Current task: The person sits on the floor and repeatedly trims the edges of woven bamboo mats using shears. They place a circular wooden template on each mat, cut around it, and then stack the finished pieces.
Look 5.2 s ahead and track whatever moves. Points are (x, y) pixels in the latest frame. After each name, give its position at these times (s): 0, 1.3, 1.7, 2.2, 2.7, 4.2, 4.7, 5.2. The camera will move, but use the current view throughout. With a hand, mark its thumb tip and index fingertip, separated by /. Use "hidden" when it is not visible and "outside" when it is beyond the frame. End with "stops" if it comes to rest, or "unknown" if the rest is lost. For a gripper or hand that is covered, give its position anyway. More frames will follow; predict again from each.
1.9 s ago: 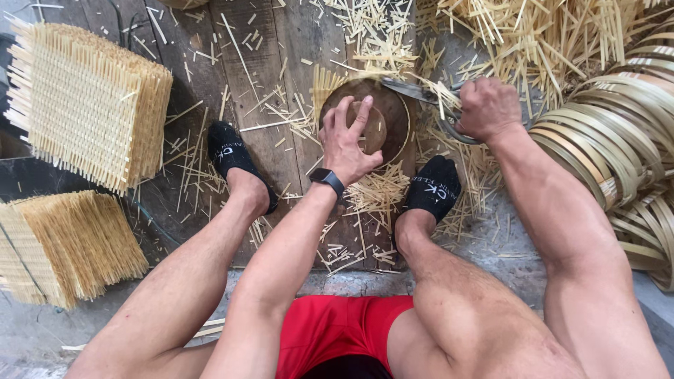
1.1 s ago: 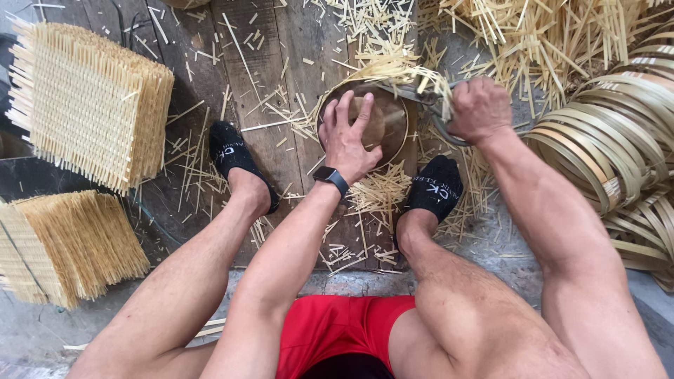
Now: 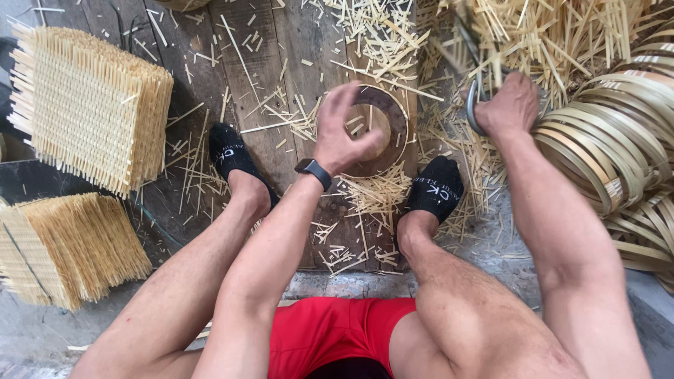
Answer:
large metal shears: (476, 72) (492, 60) stops
round dark wooden template: (363, 130) (379, 144) (376, 140) (378, 132) (370, 120) (433, 145) (424, 141) (381, 99)
round woven bamboo tray: (363, 130) (380, 142) (377, 140) (378, 135) (364, 118) outside outside outside
woven bamboo mat: (79, 112) (79, 112) (79, 112) (79, 112) (79, 112) (79, 112) (79, 112) (83, 91)
left hand: (376, 140)/(360, 89) (378, 97)/(369, 94) (333, 120)/(329, 126) (338, 144)/(341, 146) (345, 149)/(340, 133) outside outside (149, 131)/(117, 116)
right hand: (470, 98)/(501, 94) (415, 124)/(419, 126) (416, 140)/(421, 139) (420, 138)/(418, 141) (415, 133)/(419, 127) (471, 154)/(444, 137) (467, 140)/(436, 125) (418, 111)/(406, 110)

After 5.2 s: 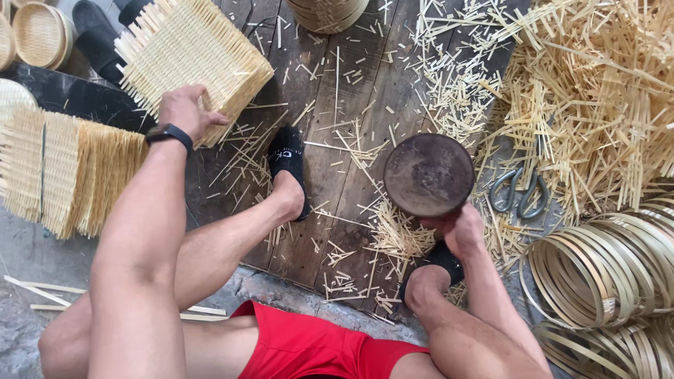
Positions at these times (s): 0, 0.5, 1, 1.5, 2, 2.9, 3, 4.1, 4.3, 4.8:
round dark wooden template: (429, 176) (410, 166) hidden hidden hidden hidden hidden hidden hidden hidden
woven bamboo mat: (192, 65) (283, 55) (415, 172) (413, 181) stops
thin bamboo hoop: hidden hidden hidden hidden outside outside outside (497, 328) (488, 304) (457, 191)
left hand: (226, 119)/(204, 96) (261, 130)/(256, 87) (370, 174)/(355, 152) (345, 166)/(330, 147) (315, 132)/(298, 117) (470, 205)/(471, 176) (592, 291)/(609, 249) (494, 181)/(478, 238) (463, 161)/(447, 214) (388, 128)/(408, 142)
right hand: (455, 197)/(443, 192) (454, 196)/(454, 194) (442, 192)/(449, 184) (559, 242)/(577, 242) outside outside outside (490, 250)/(498, 248) (473, 219)/(472, 222) (563, 194)/(524, 206)

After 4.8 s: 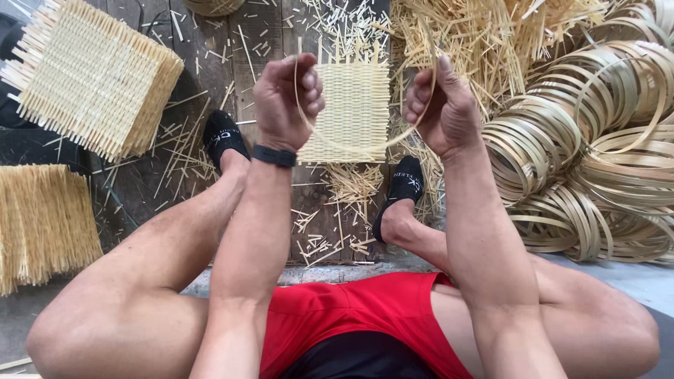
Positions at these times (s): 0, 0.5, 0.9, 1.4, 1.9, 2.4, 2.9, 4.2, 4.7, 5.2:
thin bamboo hoop: (365, 89) (366, 120) (338, 82) (336, 92) (342, 117) (338, 122) (340, 123) (343, 129) (341, 129) (337, 119)
left hand: (289, 50)/(312, 60) (310, 70)/(320, 90) (264, 56)/(284, 71) (267, 63)/(288, 75) (303, 113)/(298, 104) (300, 120)/(294, 114) (303, 122)/(297, 117) (339, 88)/(340, 86) (342, 96)/(337, 85) (338, 156)/(344, 150)
right hand: (441, 59)/(419, 83) (425, 63)/(427, 94) (413, 94)/(394, 113) (416, 84)/(391, 89) (378, 111)/(382, 105) (376, 112)/(377, 107) (377, 114)/(380, 108) (339, 113)/(338, 92) (383, 58)/(371, 66) (433, 130)/(441, 128)

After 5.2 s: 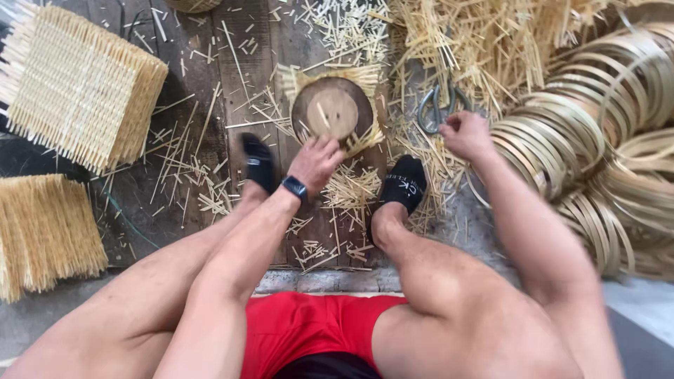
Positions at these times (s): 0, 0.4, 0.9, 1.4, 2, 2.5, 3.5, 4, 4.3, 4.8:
large metal shears: (444, 89) (430, 108) (435, 157) (407, 124) (401, 122) (399, 119) (392, 110) (390, 113) (391, 113) (386, 108)
round dark wooden template: (332, 114) (334, 119) (337, 131) (344, 134) (345, 145) (339, 134) (343, 133) stops
woven bamboo mat: (333, 112) (333, 112) (340, 124) (346, 129) (346, 142) (338, 127) (341, 125) (341, 129) (343, 126) (345, 133)
thin bamboo hoop: (332, 118) (334, 120) (337, 132) (344, 134) (345, 145) (339, 135) (343, 133) stops
left hand: (334, 157)/(339, 152) (360, 132)/(337, 91) (356, 159)/(345, 110) (363, 155)/(351, 109) (354, 171)/(369, 127) (362, 156)/(345, 109) (368, 155)/(348, 106) (350, 172)/(365, 123) (365, 159)/(355, 111) (350, 173)/(365, 128)
right hand: (439, 126)/(448, 123) (426, 129)/(436, 119) (421, 167)/(435, 172) (418, 135)/(436, 130) (422, 129)/(432, 128) (418, 127)/(431, 123) (405, 125)/(427, 114) (411, 125)/(428, 117) (405, 130)/(429, 115) (408, 124)/(424, 114)

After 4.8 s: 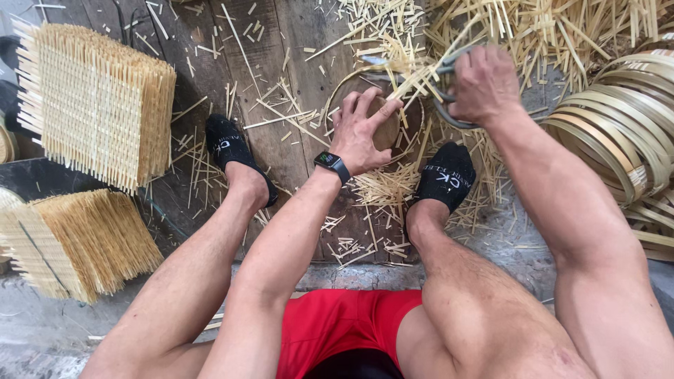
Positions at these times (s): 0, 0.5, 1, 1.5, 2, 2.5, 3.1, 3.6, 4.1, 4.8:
large metal shears: (427, 74) (430, 83) (485, 68) (458, 75) (501, 50) stops
round dark wooden template: (375, 118) (370, 123) (371, 116) (374, 121) (384, 139) (384, 142) (378, 134) (378, 121) (371, 113) (393, 111)
woven bamboo mat: (375, 116) (369, 123) (370, 116) (374, 121) (386, 140) (390, 144) (383, 138) (382, 126) (375, 118) (389, 109)
thin bamboo hoop: (375, 118) (369, 123) (370, 116) (374, 121) (386, 140) (390, 144) (383, 138) (382, 126) (375, 118) (392, 110)
left hand: (385, 159)/(401, 104) (367, 165)/(399, 126) (398, 139)/(362, 87) (390, 156)/(385, 95) (388, 81)/(377, 79) (393, 86)/(379, 80) (338, 118)/(335, 118) (350, 144)/(351, 140) (342, 134)/(344, 134) (351, 111)/(350, 84)
right hand: (456, 86)/(478, 71) (462, 80)/(478, 77) (480, 87)/(491, 85) (489, 82)/(504, 82) (420, 115)/(427, 114) (415, 113)/(422, 114) (420, 127)/(425, 129) (411, 138)/(413, 142) (396, 140)/(394, 144) (368, 127)/(419, 82)

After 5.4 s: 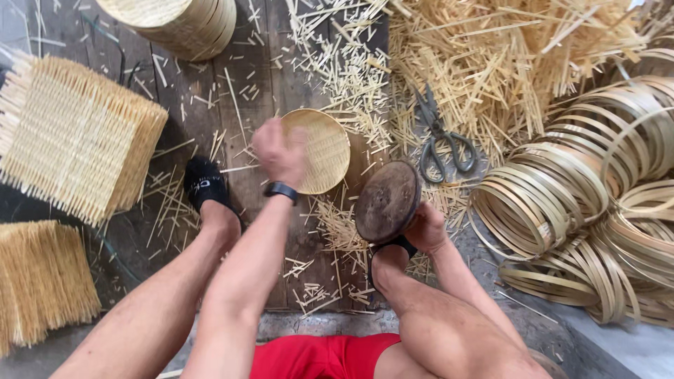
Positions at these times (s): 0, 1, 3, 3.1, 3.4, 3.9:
round dark wooden template: (388, 201) (379, 201) (328, 154) (328, 154) hidden hidden
woven bamboo mat: (310, 151) outside outside hidden hidden hidden
thin bamboo hoop: (310, 151) outside outside hidden hidden hidden
woven bamboo mat: (65, 142) (65, 142) outside (154, 71) (344, 157) (337, 159)
left hand: (305, 133)/(286, 124) (152, 6)/(166, 9) (17, 112)/outside (215, 156)/(204, 131) (345, 210)/(342, 184) (301, 170)/(292, 159)
right hand: (419, 200)/(394, 196) (419, 192)/(395, 192) (403, 159)/(401, 152) (405, 152)/(389, 151) (372, 163)/(379, 153) (367, 171)/(385, 160)

